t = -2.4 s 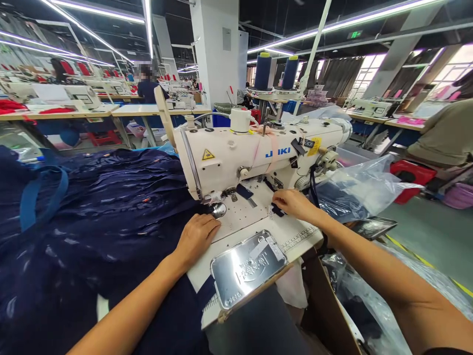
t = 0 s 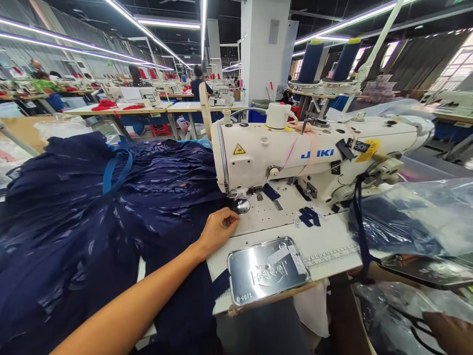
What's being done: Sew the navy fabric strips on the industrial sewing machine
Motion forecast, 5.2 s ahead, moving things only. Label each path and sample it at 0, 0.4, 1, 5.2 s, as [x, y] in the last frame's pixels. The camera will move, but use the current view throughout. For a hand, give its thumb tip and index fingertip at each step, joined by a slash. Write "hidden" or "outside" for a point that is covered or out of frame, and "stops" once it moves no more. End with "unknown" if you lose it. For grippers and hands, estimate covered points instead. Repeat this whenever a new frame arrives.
left hand: [236, 221]/[240, 223] [236, 221]/[239, 224] [235, 220]/[238, 224] [230, 208]/[234, 207]

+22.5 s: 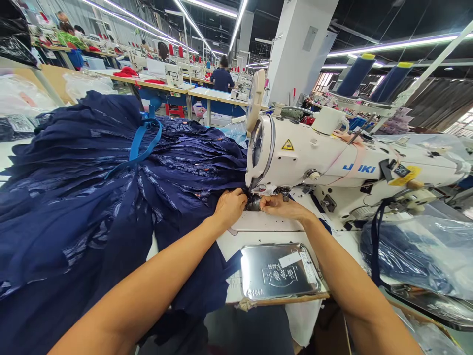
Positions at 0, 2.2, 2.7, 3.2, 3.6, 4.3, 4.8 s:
large black scissors: hidden hidden [370, 327] [384, 334] [282, 238] [272, 234] [276, 233]
left hand: [244, 201]/[246, 205] [253, 215]/[255, 218] [255, 216]/[257, 220] [260, 215]/[259, 218] [254, 209]/[256, 213] stops
right hand: [264, 210]/[263, 212] [351, 317]/[340, 316] [388, 336]/[385, 334] [355, 328]/[357, 335] [282, 247]/[291, 254] [273, 240]/[278, 244] [276, 240]/[283, 247]

